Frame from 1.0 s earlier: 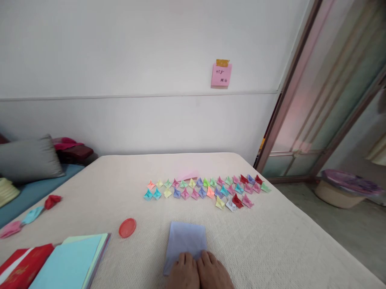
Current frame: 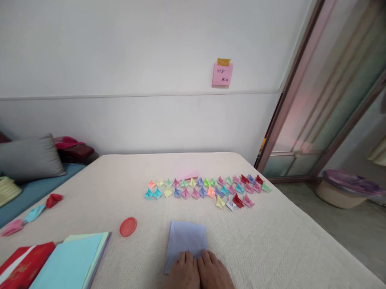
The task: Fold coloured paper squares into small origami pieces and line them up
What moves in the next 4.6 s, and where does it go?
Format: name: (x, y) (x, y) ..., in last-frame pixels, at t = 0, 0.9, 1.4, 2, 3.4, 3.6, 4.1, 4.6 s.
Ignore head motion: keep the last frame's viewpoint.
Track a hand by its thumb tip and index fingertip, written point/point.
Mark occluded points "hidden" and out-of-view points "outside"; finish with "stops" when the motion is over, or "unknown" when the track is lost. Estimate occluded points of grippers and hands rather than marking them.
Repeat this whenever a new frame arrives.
lavender paper square: (186, 246) (187, 248) (195, 248) stops
left hand: (188, 264)/(195, 265) (173, 280)/(175, 240) (176, 274)/(181, 241) (195, 268)/(205, 251) (206, 277)/(209, 258) stops
right hand: (203, 265)/(198, 266) (215, 273)/(205, 273) (219, 262)/(208, 261) (216, 248)/(209, 237) stops

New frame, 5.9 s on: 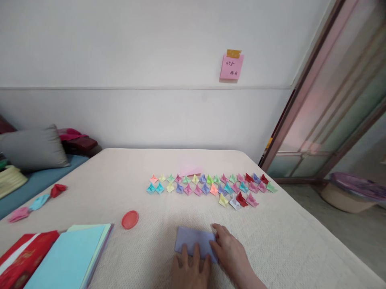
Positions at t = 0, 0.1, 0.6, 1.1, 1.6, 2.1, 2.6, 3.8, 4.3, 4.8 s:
lavender paper square: (196, 242) (196, 242) (195, 242) (197, 245) (205, 244) (208, 245) (197, 229) (204, 235) (200, 240) (201, 234)
left hand: (209, 271)/(210, 254) (208, 270)/(208, 253) (204, 286)/(203, 251) (204, 285)/(202, 252) (186, 247)/(196, 239) (188, 240)/(197, 223) (196, 236)/(198, 243) (200, 242)/(198, 245) (190, 229)/(189, 240) (202, 247)/(201, 252)
right hand: (217, 241)/(211, 228) (215, 242)/(211, 234) (214, 244)/(209, 233) (215, 247)/(209, 237) (213, 236)/(209, 234) (213, 240)/(210, 222) (209, 235)/(208, 243) (209, 251)/(203, 229) (206, 250)/(200, 234) (209, 246)/(204, 229)

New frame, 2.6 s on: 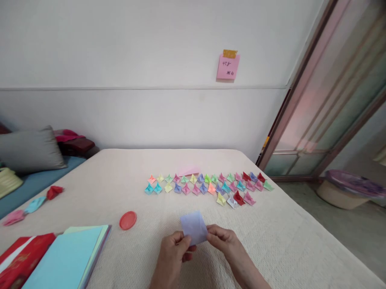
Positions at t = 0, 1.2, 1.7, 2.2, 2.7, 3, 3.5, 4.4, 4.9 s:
lavender paper square: (194, 228) (201, 234) (198, 239) (199, 233) (200, 230) (200, 228) (197, 236) (200, 253) (200, 251)
left hand: (193, 235)/(196, 242) (198, 240)/(195, 244) (187, 228)/(186, 239) (200, 245)/(199, 251) (195, 239)/(195, 233) (191, 229)/(199, 236) (184, 225)/(189, 225) (184, 259)/(193, 255) (181, 260)/(191, 254)
right hand: (206, 234)/(205, 241) (206, 250)/(201, 228) (203, 248)/(197, 233) (206, 244)/(201, 228) (209, 242)/(201, 228) (209, 239)/(208, 217) (213, 249)/(202, 251) outside/(203, 268) (213, 286)/(203, 267)

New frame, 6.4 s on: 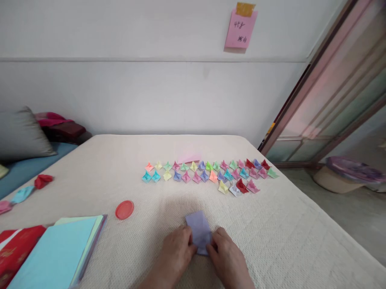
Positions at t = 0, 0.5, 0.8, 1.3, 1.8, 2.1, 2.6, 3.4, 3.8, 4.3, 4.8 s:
left hand: (191, 245)/(192, 244) (196, 240)/(197, 243) (197, 239)/(196, 242) (195, 238)/(197, 242) (197, 238)/(195, 242) (196, 238)/(195, 241) (197, 237)/(195, 241) (197, 238)/(196, 242) (196, 235)/(195, 240) (188, 230)/(187, 235) (187, 234)/(188, 238)
right hand: (215, 242)/(211, 248) (215, 242)/(211, 249) (214, 244)/(212, 247) (212, 249)/(205, 248) (203, 271)/(196, 254) (203, 270)/(198, 254) (202, 265)/(199, 252) (200, 268)/(195, 250) (194, 266)/(194, 251) (187, 271)/(194, 251) (191, 272)/(194, 252)

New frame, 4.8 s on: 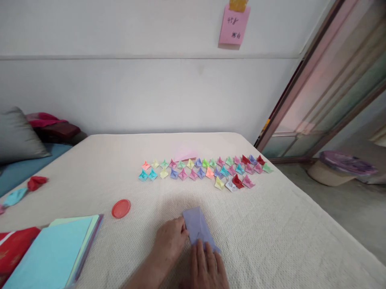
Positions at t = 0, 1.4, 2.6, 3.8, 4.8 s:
left hand: (183, 230)/(185, 234) (188, 236)/(187, 237) (189, 237)/(188, 234) (189, 237)/(188, 235) (183, 224)/(186, 207)

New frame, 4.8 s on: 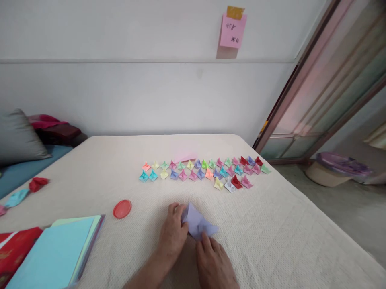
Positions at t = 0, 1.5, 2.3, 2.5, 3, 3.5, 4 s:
left hand: (183, 223)/(186, 206) (188, 234)/(188, 237) (190, 226)/(193, 233) (191, 226)/(193, 232) stops
right hand: (207, 255)/(197, 245) (210, 259)/(191, 244) (205, 261)/(191, 248) (203, 260)/(191, 248) (202, 261)/(193, 251) (203, 260)/(191, 242) (199, 257)/(189, 238)

